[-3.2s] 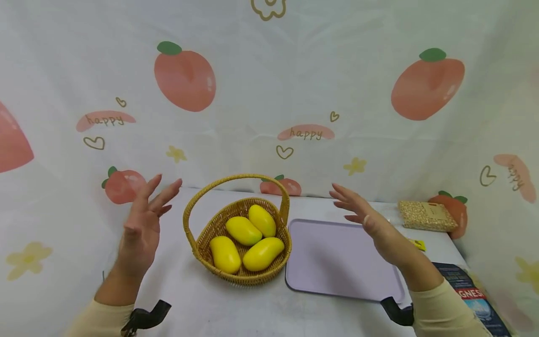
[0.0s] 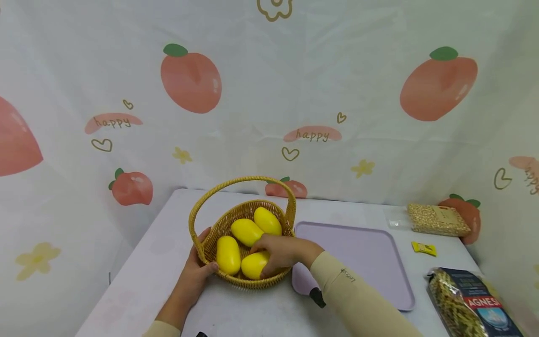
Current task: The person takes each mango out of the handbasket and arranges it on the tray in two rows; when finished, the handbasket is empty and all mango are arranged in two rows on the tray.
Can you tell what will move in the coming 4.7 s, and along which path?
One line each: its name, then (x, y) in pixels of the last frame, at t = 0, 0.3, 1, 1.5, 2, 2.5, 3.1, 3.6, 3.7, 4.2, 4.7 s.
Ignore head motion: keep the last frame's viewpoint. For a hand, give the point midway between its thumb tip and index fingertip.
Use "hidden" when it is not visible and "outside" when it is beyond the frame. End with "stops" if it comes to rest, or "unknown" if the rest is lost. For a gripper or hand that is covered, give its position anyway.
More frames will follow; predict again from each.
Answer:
yellow mango: (259, 265) (259, 258) (273, 232) (295, 237) (320, 231) (328, 233) stops
right hand: (252, 269) (253, 260) (266, 229) (291, 231) (318, 223) (326, 223) (323, 229) (325, 228) (325, 228) (325, 228) (327, 221)

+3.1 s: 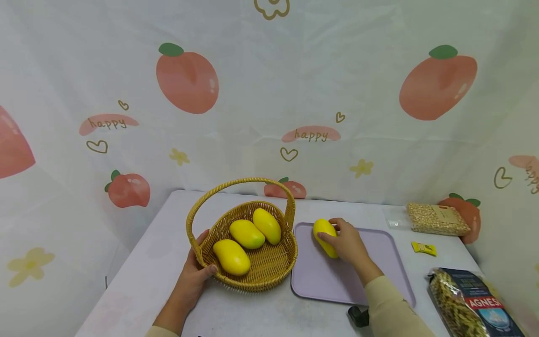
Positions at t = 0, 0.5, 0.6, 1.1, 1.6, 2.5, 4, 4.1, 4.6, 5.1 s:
right hand: (323, 229) (324, 229) (324, 229) (325, 229) (327, 222) (338, 201) (239, 230) (234, 234) (222, 253) (221, 263)

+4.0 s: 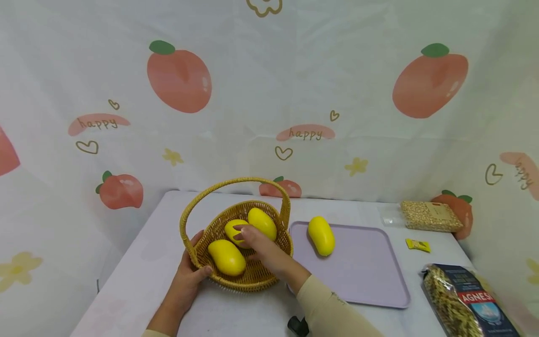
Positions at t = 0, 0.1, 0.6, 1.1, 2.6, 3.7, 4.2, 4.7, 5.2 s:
yellow mango: (227, 257) (227, 257) (223, 261) (226, 266) (242, 250) (299, 241) (329, 232) (352, 226) (352, 236)
right hand: (234, 230) (229, 234) (217, 254) (216, 264) (236, 247) (296, 239) (329, 228) (351, 222) (353, 234)

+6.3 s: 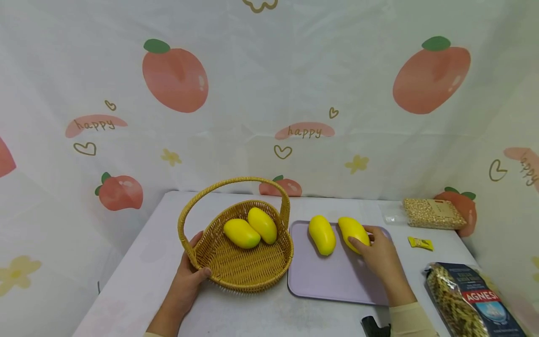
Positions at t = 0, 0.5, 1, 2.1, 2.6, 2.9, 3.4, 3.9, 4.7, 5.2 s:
right hand: (356, 235) (357, 235) (357, 234) (363, 224) (372, 212) (365, 212) (343, 222) (295, 232) (248, 221) (231, 226)

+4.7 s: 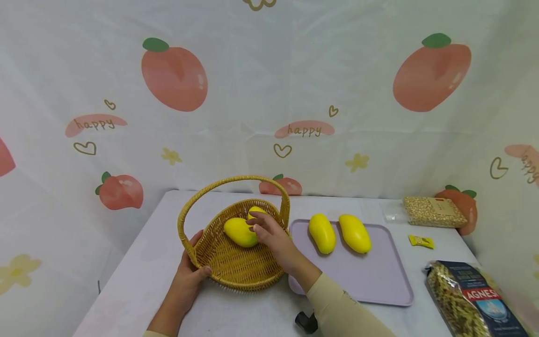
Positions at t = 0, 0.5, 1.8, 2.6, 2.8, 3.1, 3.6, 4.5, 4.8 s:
yellow mango with green tip: (241, 232) (239, 234) (224, 264) (231, 247) (236, 247) (244, 248) (273, 256) (314, 267) (317, 270)
right hand: (248, 220) (231, 225) (218, 264) (226, 246) (231, 245) (241, 246) (270, 254) (311, 265) (316, 270)

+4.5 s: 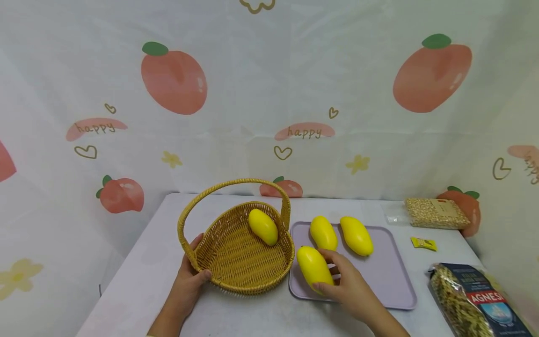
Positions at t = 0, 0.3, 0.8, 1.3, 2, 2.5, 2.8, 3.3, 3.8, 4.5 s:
right hand: (312, 268) (317, 273) (322, 272) (322, 271) (322, 262) (346, 236) (346, 231) (318, 222) (280, 216) (249, 221)

